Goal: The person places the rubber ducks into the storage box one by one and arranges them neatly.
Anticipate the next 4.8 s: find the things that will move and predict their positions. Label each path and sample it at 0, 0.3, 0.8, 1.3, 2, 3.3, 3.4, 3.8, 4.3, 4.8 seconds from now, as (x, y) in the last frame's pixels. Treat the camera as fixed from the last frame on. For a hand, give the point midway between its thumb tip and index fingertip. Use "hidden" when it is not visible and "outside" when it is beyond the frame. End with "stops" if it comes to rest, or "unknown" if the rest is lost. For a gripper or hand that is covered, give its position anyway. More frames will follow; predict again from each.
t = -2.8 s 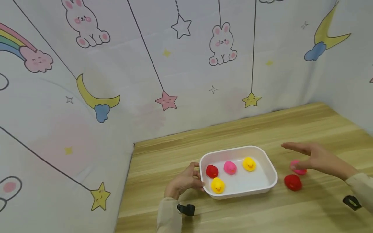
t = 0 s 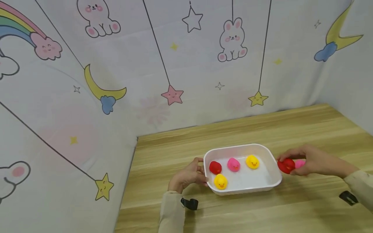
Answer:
red rubber duck: (286, 166) (277, 161) (258, 158) (243, 164) (236, 178) (241, 180) stops
right hand: (278, 166) (270, 163) (251, 159) (236, 166) (231, 180) (243, 175) (245, 171) (270, 153) (298, 157) (297, 164)

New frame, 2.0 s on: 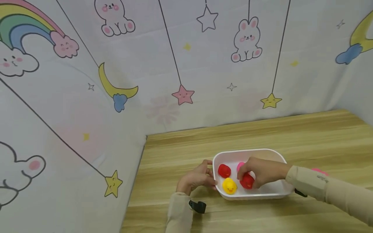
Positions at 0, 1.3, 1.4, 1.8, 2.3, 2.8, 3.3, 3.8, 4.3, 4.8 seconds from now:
pink rubber duck: (319, 172) (319, 172) (319, 172) (319, 172) (319, 172) (320, 172) (319, 171) (313, 164) (300, 161) (278, 167)
right hand: (242, 184) (254, 179) (257, 176) (284, 157) (314, 163) (313, 170) (311, 168) (305, 162) (292, 160) (272, 167)

